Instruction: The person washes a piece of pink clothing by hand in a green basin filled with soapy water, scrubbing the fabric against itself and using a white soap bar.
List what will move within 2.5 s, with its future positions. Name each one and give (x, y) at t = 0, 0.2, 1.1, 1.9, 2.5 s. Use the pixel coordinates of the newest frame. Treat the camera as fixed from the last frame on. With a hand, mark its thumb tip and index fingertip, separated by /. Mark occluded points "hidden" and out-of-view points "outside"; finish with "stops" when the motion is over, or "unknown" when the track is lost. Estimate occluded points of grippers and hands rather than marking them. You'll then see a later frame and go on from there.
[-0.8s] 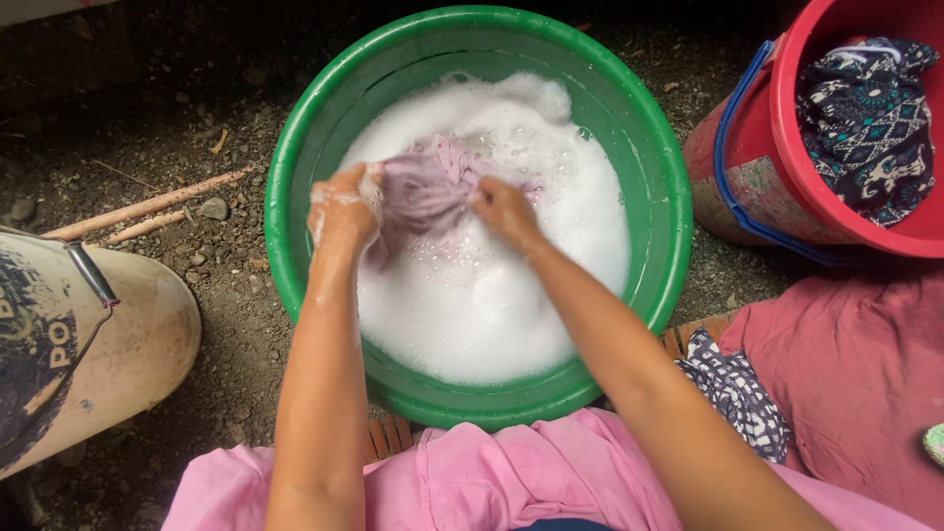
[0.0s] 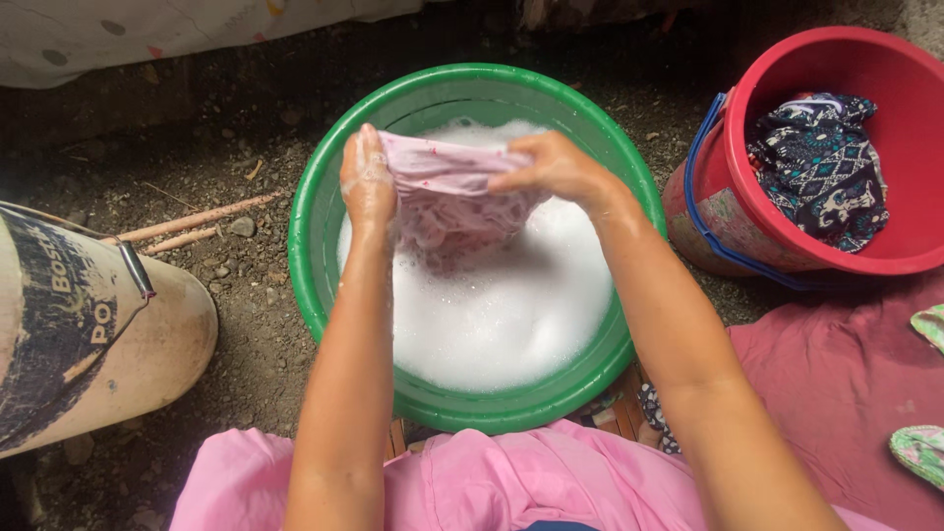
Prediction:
left hand: (372, 129)/(387, 136) (420, 150)/(438, 160) (449, 179)/(462, 200) (375, 142)/(408, 157) (444, 166)/(464, 179)
right hand: (491, 187)/(490, 165) (473, 142)/(478, 137) (448, 126)/(456, 149) (501, 225)/(504, 195) (454, 143)/(458, 161)

